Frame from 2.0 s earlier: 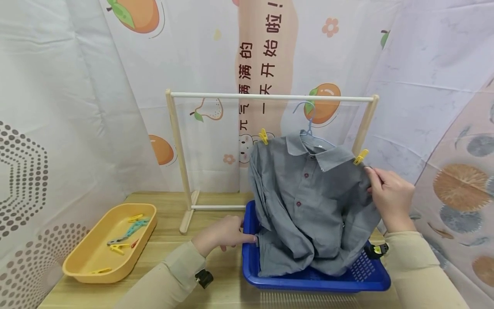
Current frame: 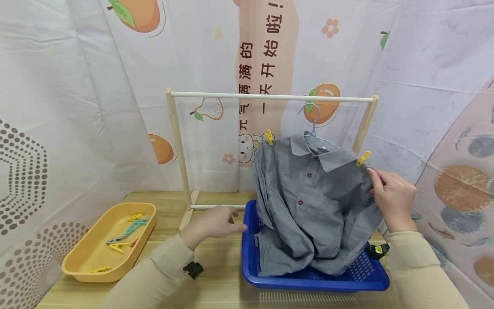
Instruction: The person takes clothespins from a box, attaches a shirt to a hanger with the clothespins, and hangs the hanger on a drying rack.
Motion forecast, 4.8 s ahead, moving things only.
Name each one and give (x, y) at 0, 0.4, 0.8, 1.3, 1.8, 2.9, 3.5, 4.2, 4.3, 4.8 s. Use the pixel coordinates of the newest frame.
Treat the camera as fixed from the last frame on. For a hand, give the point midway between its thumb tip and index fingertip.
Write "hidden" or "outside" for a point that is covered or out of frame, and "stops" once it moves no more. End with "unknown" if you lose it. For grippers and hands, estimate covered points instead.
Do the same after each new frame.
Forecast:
left hand: (240, 226) (238, 219) (238, 213) (241, 210) (248, 208) (277, 220) (287, 230) (295, 241) stops

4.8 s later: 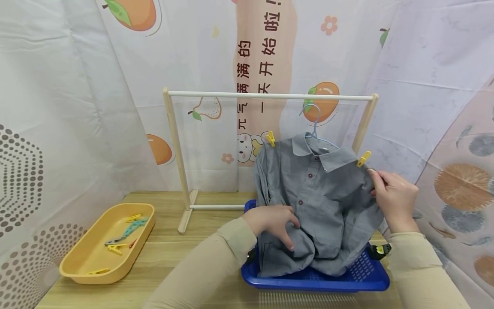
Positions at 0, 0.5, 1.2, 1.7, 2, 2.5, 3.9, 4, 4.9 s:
left hand: (296, 242) (298, 241) (298, 246) (298, 253) (297, 255) (296, 256) (298, 244) stops

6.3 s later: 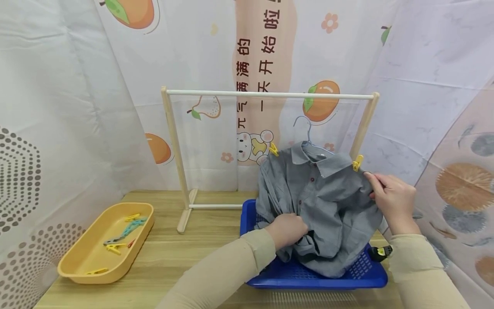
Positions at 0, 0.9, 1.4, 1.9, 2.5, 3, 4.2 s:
gray shirt clipped to a blue hanger with yellow clothespins: (315, 206) (316, 202) (314, 200) (310, 198) (305, 197) (295, 199) (273, 197)
left hand: (300, 238) (297, 220) (288, 212) (280, 209) (262, 203) (242, 200) (205, 192)
right hand: (369, 178) (369, 176) (369, 175) (366, 174) (362, 172) (351, 173) (327, 169)

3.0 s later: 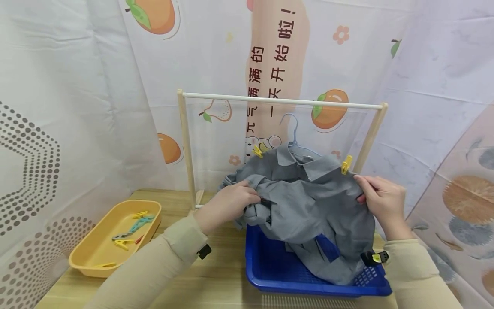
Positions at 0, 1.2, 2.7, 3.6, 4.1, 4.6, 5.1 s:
gray shirt clipped to a blue hanger with yellow clothespins: (302, 203) (280, 200) (263, 203) (256, 204) (256, 204) (261, 199) (266, 194)
left hand: (250, 202) (214, 193) (194, 199) (187, 210) (188, 207) (189, 192) (190, 188)
right hand: (358, 180) (335, 175) (311, 174) (307, 174) (308, 171) (314, 167) (322, 162)

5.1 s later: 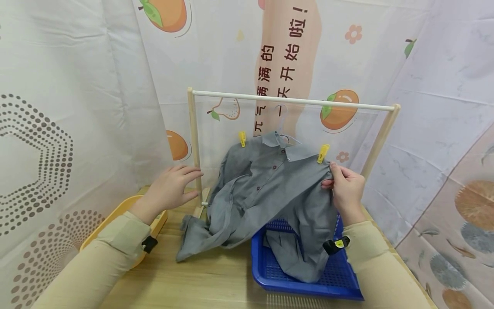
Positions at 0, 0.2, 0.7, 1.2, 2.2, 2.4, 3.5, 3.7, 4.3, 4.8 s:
left hand: (198, 185) (201, 185) (217, 190) (232, 192) (262, 197) (269, 200) (297, 213) (298, 217) (303, 235) (309, 249)

